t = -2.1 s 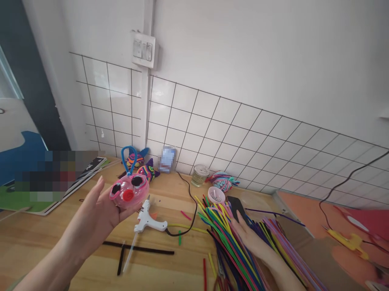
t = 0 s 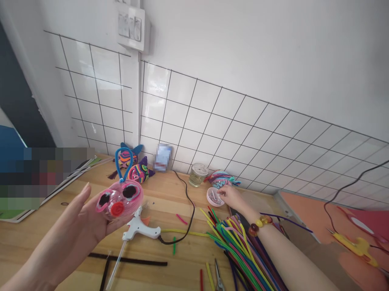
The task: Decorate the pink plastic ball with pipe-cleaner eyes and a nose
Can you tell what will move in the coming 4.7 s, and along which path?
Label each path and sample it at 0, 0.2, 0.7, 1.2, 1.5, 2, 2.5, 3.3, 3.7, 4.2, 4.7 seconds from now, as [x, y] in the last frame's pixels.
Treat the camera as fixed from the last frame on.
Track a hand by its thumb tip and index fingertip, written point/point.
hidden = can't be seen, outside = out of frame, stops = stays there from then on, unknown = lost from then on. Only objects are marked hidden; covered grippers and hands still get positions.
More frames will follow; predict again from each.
pink plastic ball with blue loop: [120, 200] [121, 200] [122, 200] [122, 201] [122, 200] [133, 216] [141, 253] [136, 252] [138, 248] [137, 249] [97, 214]
small silver rhinestone: hidden hidden hidden hidden hidden [224, 202] [198, 285] outside [138, 269] [139, 269] hidden
left hand: [97, 185]/[129, 184] [99, 185]/[131, 186] [100, 186]/[132, 187] [100, 186]/[132, 187] [101, 187]/[132, 186] [117, 199]/[144, 197] [136, 264]/[151, 223] outside/[143, 220] [149, 281]/[143, 219] [149, 280]/[143, 219] [108, 240]/[107, 190]
right hand: [217, 197]/[218, 192] [217, 201]/[216, 196] [212, 201]/[213, 196] [217, 197]/[217, 193] [215, 194]/[215, 190] [226, 206]/[221, 205] outside outside [142, 275]/[136, 281] [141, 276]/[135, 282] [160, 276]/[157, 281]

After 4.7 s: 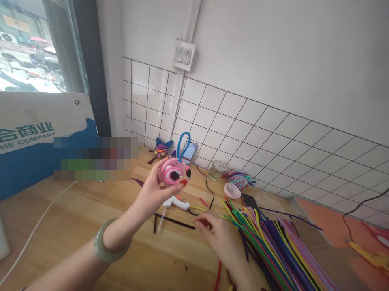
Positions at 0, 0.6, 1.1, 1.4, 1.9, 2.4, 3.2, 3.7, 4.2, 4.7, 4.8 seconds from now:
pink plastic ball with blue loop: [174, 172] [166, 166] [167, 166] [167, 166] [157, 160] [170, 169] [175, 173] stops
white hot glue gun: [174, 201] [174, 201] [174, 201] [168, 197] [205, 186] [196, 201] stops
left hand: [185, 183]/[174, 162] [175, 175]/[165, 153] [176, 176]/[167, 154] [175, 176]/[167, 154] [169, 170]/[158, 148] [179, 180]/[169, 158] [182, 185]/[173, 160] stops
right hand: [198, 222]/[196, 225] [179, 223]/[175, 225] [186, 216]/[180, 212] [181, 205]/[173, 198] [204, 192]/[202, 193] [198, 215]/[197, 212] [196, 214]/[194, 212] [195, 215]/[193, 211] [195, 215]/[193, 215] [195, 215]/[194, 210] [195, 215]/[194, 211]

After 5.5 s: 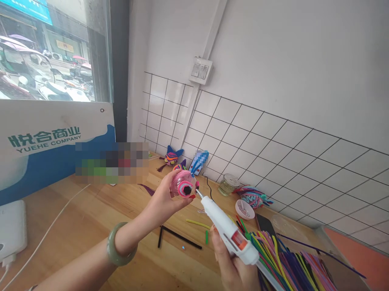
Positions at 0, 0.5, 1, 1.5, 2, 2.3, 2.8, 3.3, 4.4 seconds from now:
pink plastic ball with blue loop: [184, 184] [183, 184] [185, 186] [186, 188] [186, 187] [185, 186] [173, 175] [177, 179] [199, 208]
white hot glue gun: [227, 229] [238, 231] [217, 225] [215, 226] [216, 226] [222, 228] [227, 219] [185, 208] hidden
small silver rhinestone: [184, 247] [184, 247] [184, 247] [184, 247] [184, 247] [184, 247] [184, 247] [184, 247] [207, 219]
left hand: [193, 198]/[184, 172] [194, 196]/[185, 172] [195, 201]/[187, 174] [196, 201]/[188, 175] [195, 201]/[188, 175] [195, 201]/[187, 174] [185, 188]/[175, 163] [188, 193]/[178, 165] [210, 229]/[201, 192]
right hand: [214, 234]/[213, 233] [224, 239]/[213, 229] [207, 233]/[204, 228] [207, 234]/[207, 237] [207, 233]/[207, 234] [212, 234]/[210, 238] [218, 226]/[213, 234] [193, 220]/[191, 206] [209, 226]/[213, 232]

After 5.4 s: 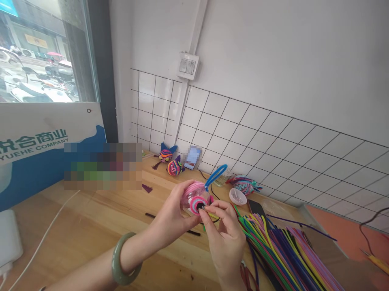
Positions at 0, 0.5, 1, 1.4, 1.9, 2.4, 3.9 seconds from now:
small silver rhinestone: [202, 207] [201, 206] [201, 205] [201, 203] [200, 202] hidden [191, 191]
left hand: [205, 215]/[197, 184] [205, 215]/[195, 183] [203, 212]/[196, 183] [204, 213]/[194, 183] [206, 211]/[196, 184] [206, 213]/[197, 186] [199, 203]/[198, 183]
right hand: [204, 212]/[205, 210] [207, 214]/[202, 207] [205, 213]/[199, 204] [205, 213]/[200, 206] [206, 212]/[205, 202] [204, 213]/[201, 202] [213, 203]/[216, 192]

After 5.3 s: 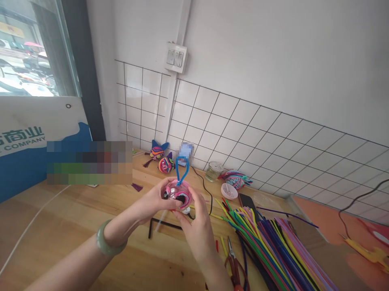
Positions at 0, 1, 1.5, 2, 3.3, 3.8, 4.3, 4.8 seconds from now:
pink plastic ball with blue loop: [178, 195] [161, 173] stops
white hot glue gun: [186, 210] [208, 182] [201, 196] stops
left hand: [182, 202]/[181, 181] [169, 182]/[161, 161] [169, 179]/[159, 163] [170, 180]/[160, 162] stops
right hand: [178, 208]/[189, 185] [200, 186]/[198, 194] [191, 205]/[192, 201] [190, 207]/[189, 202] [189, 208]/[190, 204] [191, 207]/[191, 202] stops

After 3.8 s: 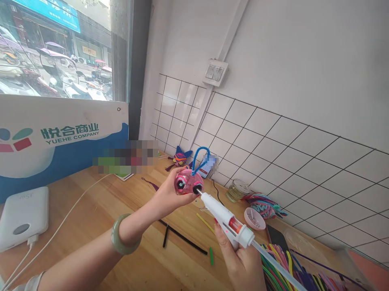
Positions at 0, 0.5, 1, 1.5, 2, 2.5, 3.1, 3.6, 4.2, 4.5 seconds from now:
white hot glue gun: [226, 221] [226, 221] [227, 220] [233, 219] [228, 218] [226, 219] [226, 219] [235, 219] [243, 210] [197, 214]
small silver rhinestone: [181, 184] [180, 184] [181, 184] [180, 183] [181, 185] [182, 184] [181, 184] [181, 183] [173, 173] [174, 176]
left hand: [200, 194]/[189, 172] [200, 193]/[190, 172] [201, 194]/[191, 172] [200, 193]/[190, 173] [201, 195]/[191, 173] [200, 193]/[191, 173] [201, 193]/[191, 173] [200, 193]/[191, 173] [190, 178]/[185, 167] [193, 184]/[191, 170]
right hand: [218, 228]/[216, 221] [218, 227]/[215, 220] [217, 227]/[216, 219] [222, 226]/[224, 239] [219, 226]/[217, 224] [218, 225]/[217, 224] [219, 226]/[217, 223] [225, 226]/[222, 225] [231, 215]/[225, 209] [200, 222]/[197, 210]

